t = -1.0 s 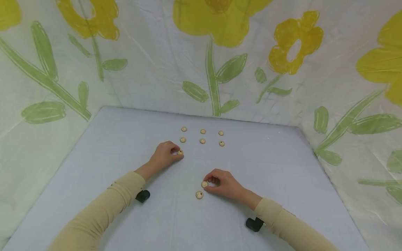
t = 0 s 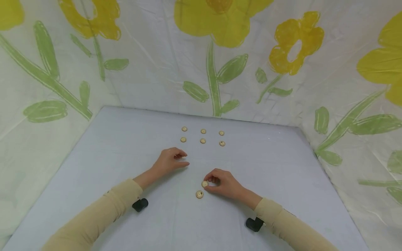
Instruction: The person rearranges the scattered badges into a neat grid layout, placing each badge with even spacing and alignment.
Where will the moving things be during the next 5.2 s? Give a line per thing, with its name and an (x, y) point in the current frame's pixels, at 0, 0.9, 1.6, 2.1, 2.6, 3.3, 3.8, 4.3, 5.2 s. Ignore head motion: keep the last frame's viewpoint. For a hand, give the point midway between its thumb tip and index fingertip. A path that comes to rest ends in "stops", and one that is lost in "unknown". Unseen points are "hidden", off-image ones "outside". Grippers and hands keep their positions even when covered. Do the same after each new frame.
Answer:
round pale wooden badge: (205, 184) (205, 183) (205, 183) (205, 183) (205, 184) (204, 181) (203, 167) (203, 158) (202, 154)
left hand: (185, 160) (194, 184) (198, 194) stops
right hand: (202, 185) (203, 185) (203, 185) (202, 185) (202, 185) (202, 182) (200, 168) (201, 159) (200, 155)

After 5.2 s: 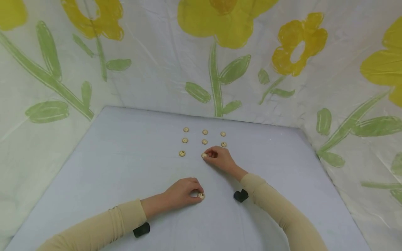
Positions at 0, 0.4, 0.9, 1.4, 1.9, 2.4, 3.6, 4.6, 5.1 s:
round wooden badge with dark mark: (202, 196) (201, 196) (201, 196) (201, 196) (202, 196) (201, 196) (202, 195) (206, 189) (214, 177)
right hand: (202, 156) (202, 156) (205, 156) (208, 163) (211, 174) (212, 188) (214, 215) stops

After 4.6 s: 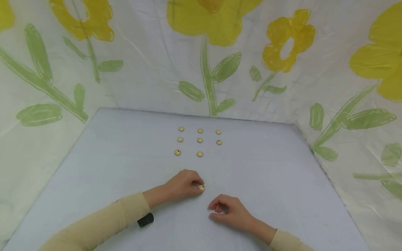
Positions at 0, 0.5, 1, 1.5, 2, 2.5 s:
round wooden badge with dark mark: (202, 187) (209, 175) (215, 165) (220, 158) stops
left hand: (201, 188) (208, 176) (214, 165) (219, 158) stops

